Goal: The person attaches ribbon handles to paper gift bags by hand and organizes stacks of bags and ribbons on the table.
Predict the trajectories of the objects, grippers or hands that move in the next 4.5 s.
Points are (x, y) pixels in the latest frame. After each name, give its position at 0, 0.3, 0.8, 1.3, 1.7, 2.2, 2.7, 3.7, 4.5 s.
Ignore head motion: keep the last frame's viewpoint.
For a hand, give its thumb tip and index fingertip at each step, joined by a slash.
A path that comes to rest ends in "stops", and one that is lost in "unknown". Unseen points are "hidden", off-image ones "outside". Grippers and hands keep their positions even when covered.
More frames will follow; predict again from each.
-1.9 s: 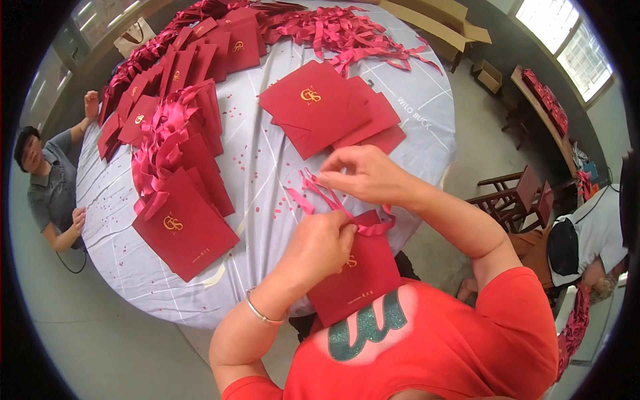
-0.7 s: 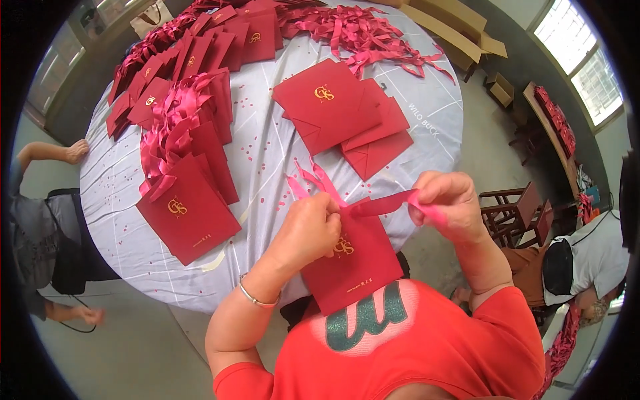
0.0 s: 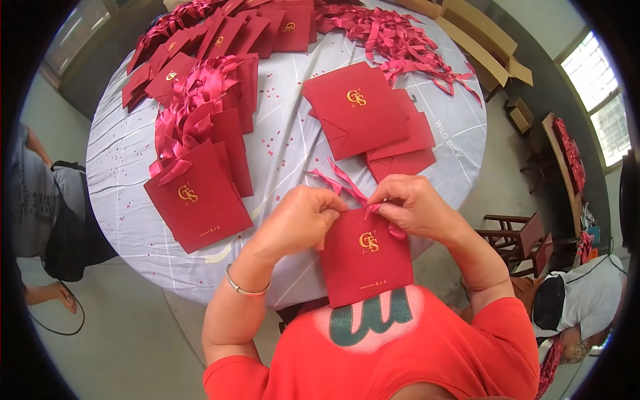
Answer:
red paper gift bag with gold logo: (367, 255) (371, 254) (370, 257) (369, 261) (368, 263) (372, 265) (375, 262) stops
pink satin ribbon handle: (392, 226) (396, 222) (357, 218) (353, 230) (351, 229) hidden hidden (369, 261) (359, 229)
left hand: (334, 214)/(343, 214) (332, 217)/(338, 216) (334, 216)/(344, 221) (339, 217)/(342, 225) (338, 218)/(347, 223) (334, 218)/(346, 223) (333, 223)/(340, 230) (338, 251)/(331, 233) (341, 253)/(349, 228)
right hand: (377, 207)/(374, 206) (381, 198)/(376, 191) (366, 221)/(367, 212) (365, 234)/(365, 229) (362, 232)/(366, 229) (353, 230)/(358, 224) (356, 225)/(360, 221) (338, 224)/(333, 207) (327, 153)/(332, 144)

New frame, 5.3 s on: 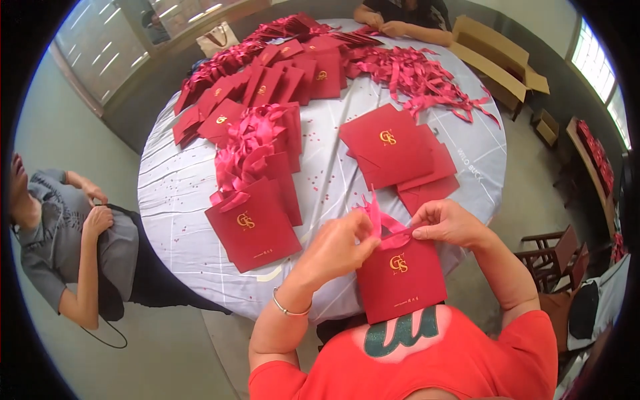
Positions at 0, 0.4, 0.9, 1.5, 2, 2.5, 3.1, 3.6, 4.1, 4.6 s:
red paper gift bag with gold logo: (400, 275) (252, 182) (251, 234) (259, 235) stops
pink satin ribbon handle: (394, 240) (250, 129) (232, 208) (244, 209) stops
red paper gift bag with gold logo: (387, 146) (387, 146) (387, 146) (387, 146) (387, 146) (387, 146) (387, 146) (391, 148) (380, 183) (372, 245)
left hand: (375, 242)/(368, 233) (175, 232)/(170, 220) (255, 269)/(221, 251) (267, 264)/(224, 245) (247, 258)/(216, 247) (247, 257)/(220, 240) (324, 254)/(306, 212) (358, 202)/(336, 168) (346, 194)/(340, 184) (367, 216)/(368, 204)
right hand: (413, 233)/(413, 224) (293, 126)/(293, 119) (262, 198)/(266, 180) (452, 92)/(460, 83) (464, 137)/(463, 122) (455, 159)/(451, 152) (405, 189)/(404, 136) (394, 196)/(396, 150) (388, 230)/(383, 189) (385, 287)/(373, 254)

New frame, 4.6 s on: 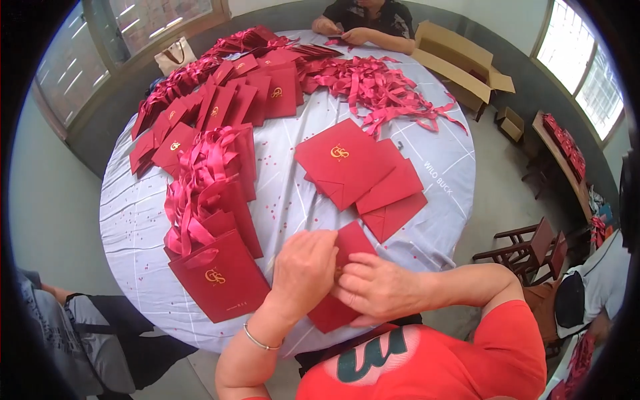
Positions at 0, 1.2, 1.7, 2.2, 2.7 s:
red paper gift bag with gold logo: (340, 278) (346, 290) (350, 286) (348, 292) (347, 281)
left hand: (332, 249)/(332, 237) (345, 268)/(335, 255) (346, 260)/(337, 256) (344, 263)/(337, 259) (346, 261)/(340, 255)
right hand: (359, 319)/(342, 289) (336, 92)/(369, 68) (384, 89)/(385, 83) (368, 97)/(371, 80) (352, 88)/(353, 87)

